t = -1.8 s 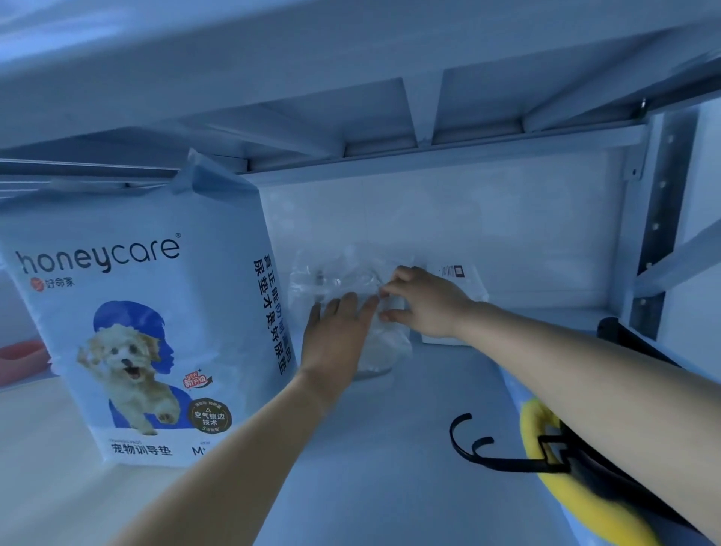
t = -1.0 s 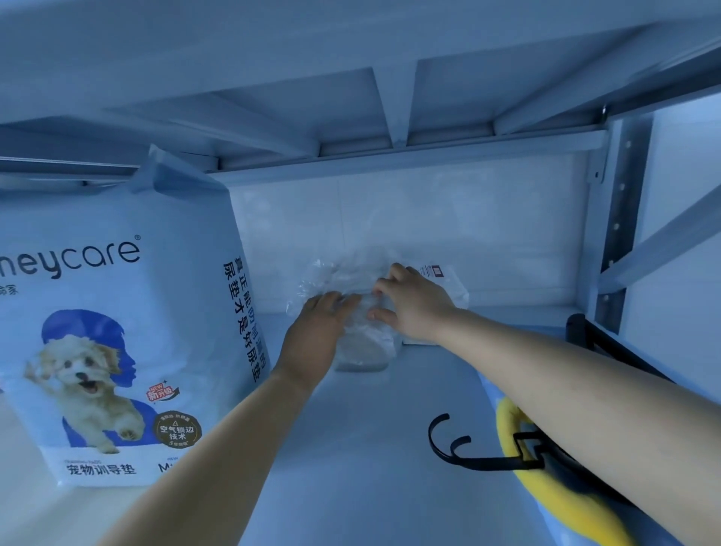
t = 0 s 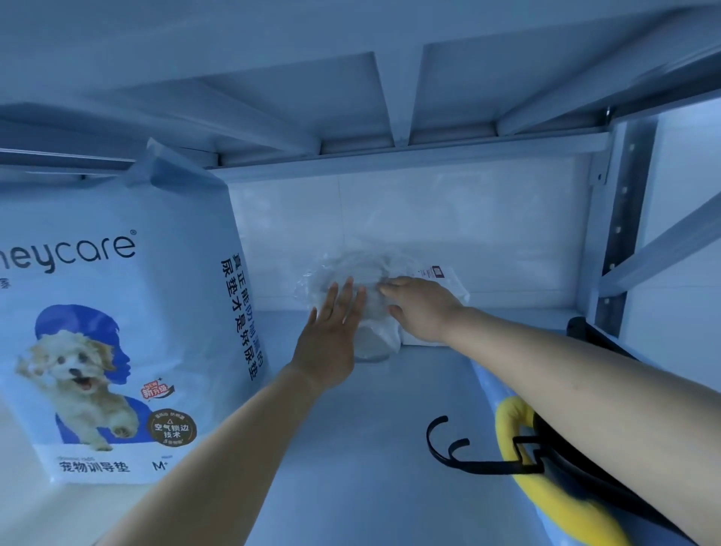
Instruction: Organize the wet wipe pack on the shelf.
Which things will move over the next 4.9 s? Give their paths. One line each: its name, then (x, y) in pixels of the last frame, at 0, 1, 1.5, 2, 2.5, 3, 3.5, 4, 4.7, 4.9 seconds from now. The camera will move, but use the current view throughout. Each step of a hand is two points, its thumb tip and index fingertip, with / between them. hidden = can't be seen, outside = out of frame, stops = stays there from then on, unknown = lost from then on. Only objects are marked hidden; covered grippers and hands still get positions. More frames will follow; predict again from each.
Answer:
blue honeycare pee pad pack: (113, 324) (113, 324) (120, 326) (138, 319) (212, 282) (219, 282) (232, 273) (239, 265) (247, 260) (248, 260)
left hand: (345, 340)/(359, 283) (140, 470)/(191, 416) (4, 434)/(19, 390) (84, 431)/(14, 351) (169, 364)/(124, 294) (196, 381)/(209, 340) (214, 370)/(224, 323) (221, 347)/(240, 304) (242, 337)/(252, 314) (242, 340)/(252, 313)
right hand: (389, 305)/(379, 285) (223, 379)/(254, 329) (151, 421)/(212, 344) (180, 410)/(234, 328) (246, 355)/(270, 299) (262, 377)/(240, 337) (280, 369)/(252, 325) (258, 352)/(260, 319) (254, 340)/(275, 316) (259, 347)/(279, 316)

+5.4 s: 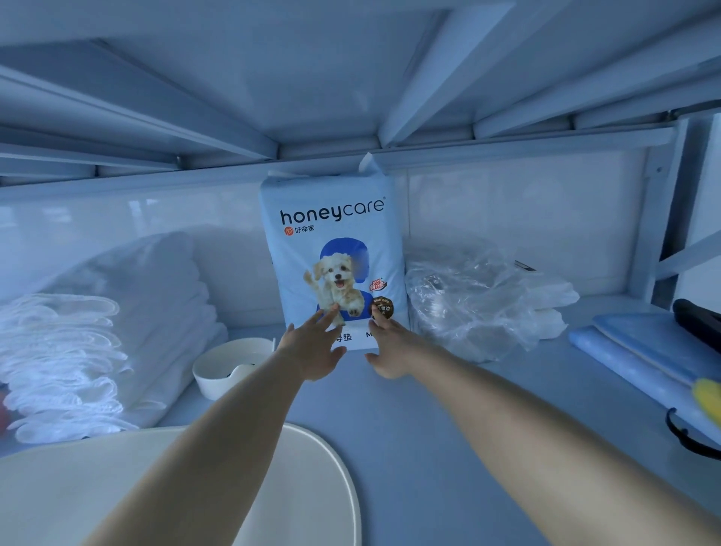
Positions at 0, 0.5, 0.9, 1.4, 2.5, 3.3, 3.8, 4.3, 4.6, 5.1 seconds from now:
white pet bowl: (231, 367) (231, 367) (231, 367) (224, 377) (457, 419) (554, 402) (554, 402) (554, 402) (554, 402) (563, 409)
black clothes hanger: (702, 324) (702, 324) (702, 324) (702, 324) (702, 324) outside outside outside outside outside
left hand: (345, 345)/(342, 323) (280, 378)/(286, 341) (236, 397)/(237, 356) (233, 388)/(234, 368) (443, 440)/(443, 425) (700, 447)/(705, 389) outside outside (625, 429)/(596, 398) (539, 422)/(537, 414)
right hand: (365, 353)/(373, 317) (332, 389)/(329, 353) (285, 406)/(290, 370) (304, 419)/(311, 382) (478, 447)/(474, 434) outside outside outside (657, 392)/(631, 363) (593, 425)/(587, 416)

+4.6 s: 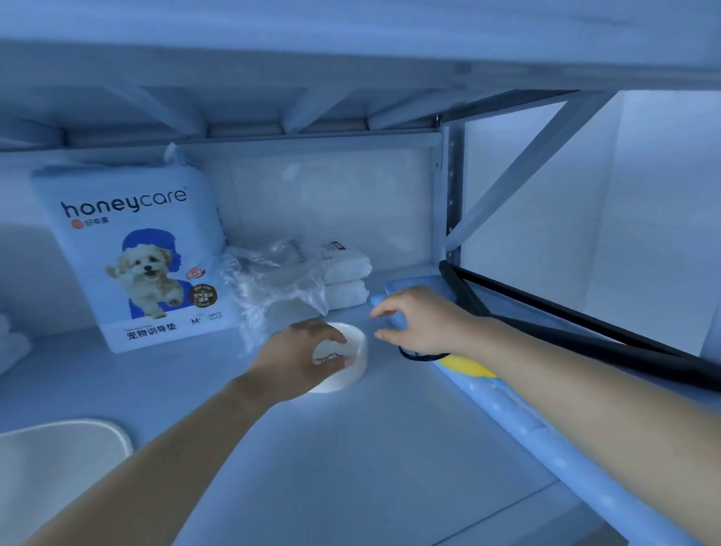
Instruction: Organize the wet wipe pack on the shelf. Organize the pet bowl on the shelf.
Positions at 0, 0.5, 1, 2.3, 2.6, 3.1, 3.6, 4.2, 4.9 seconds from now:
white pet bowl: (338, 357) (328, 355) (348, 338) (356, 335) stops
left hand: (354, 359)/(346, 342) (306, 368)/(307, 362) (330, 346)/(333, 340) (189, 410)/(192, 390) outside unknown
right hand: (374, 329)/(368, 312) (337, 362)/(339, 356) (354, 342)/(352, 338) (229, 403)/(228, 391) outside unknown

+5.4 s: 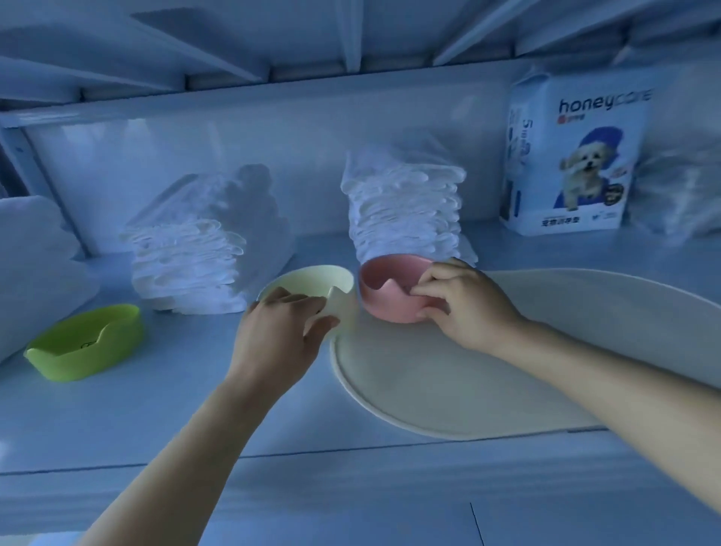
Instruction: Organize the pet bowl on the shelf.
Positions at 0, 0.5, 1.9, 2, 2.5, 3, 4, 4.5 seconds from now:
cream pet bowl: (312, 296) (531, 281) (686, 215) (706, 210) outside outside (699, 234) (691, 238)
pink pet bowl: (398, 288) (619, 288) outside stops
left hand: (329, 317)/(321, 322) (578, 297)/(562, 297) outside outside outside outside outside outside
right hand: (419, 315)/(410, 295) (663, 311)/(647, 287) outside outside outside outside outside outside

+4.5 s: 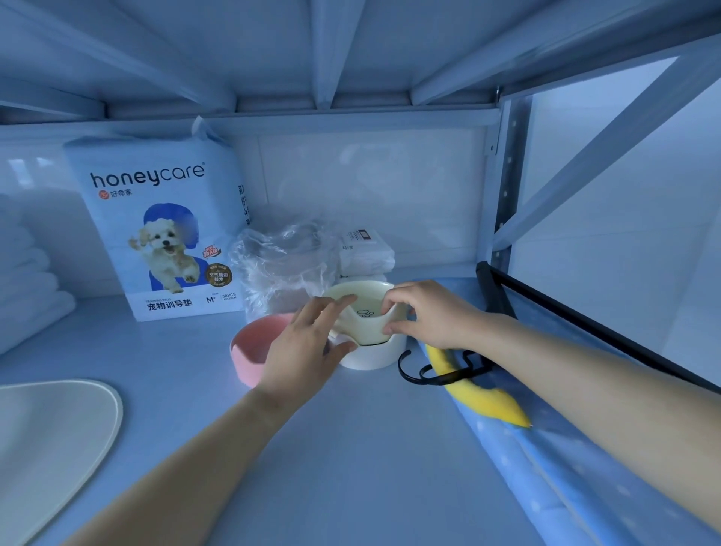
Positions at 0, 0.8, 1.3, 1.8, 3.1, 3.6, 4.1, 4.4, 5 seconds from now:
cream pet bowl: (365, 314) (376, 305) stops
left hand: (353, 341)/(353, 296) (225, 352)/(214, 306) outside unknown
right hand: (379, 329)/(380, 314) (248, 354)/(239, 325) outside unknown

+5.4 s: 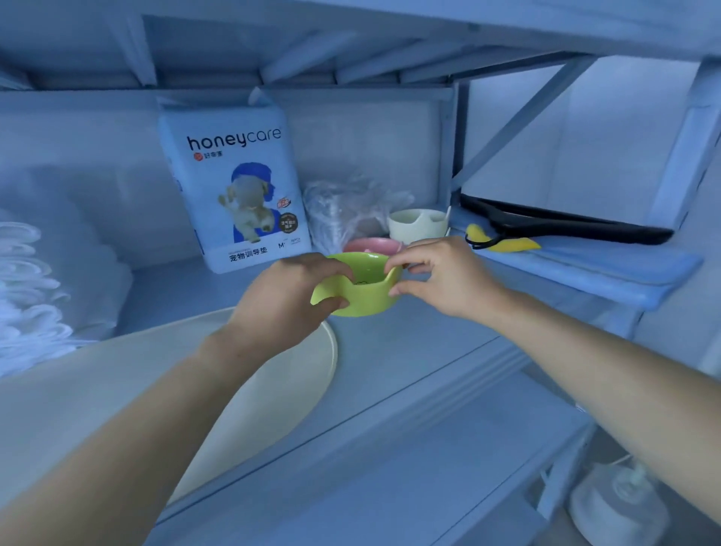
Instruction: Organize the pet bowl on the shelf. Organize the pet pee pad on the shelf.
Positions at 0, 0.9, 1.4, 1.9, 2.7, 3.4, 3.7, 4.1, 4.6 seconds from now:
pink pet bowl: (373, 247) (373, 247) (373, 247) (373, 247) (368, 276) (367, 266) stops
green pet bowl: (357, 284) (365, 229) (363, 240) (361, 248) (356, 249) (360, 243) stops
beige oval mat: (135, 411) (135, 411) (135, 411) (135, 411) (135, 411) (135, 411) (57, 466) (124, 433) (185, 399)
left hand: (346, 302)/(351, 277) (366, 232)/(369, 217) (368, 242)/(372, 229) (375, 255)/(365, 224) (380, 265)/(363, 239) (331, 303)/(310, 283) (269, 343)/(251, 343) (136, 450)/(125, 425) outside
right hand: (386, 292)/(383, 270) (399, 224)/(390, 212) (401, 232)/(390, 222) (399, 248)/(389, 234) (401, 249)/(392, 240) (359, 274)/(345, 260) (303, 314)/(288, 304) (175, 405)/(160, 389) (36, 490)/(23, 453)

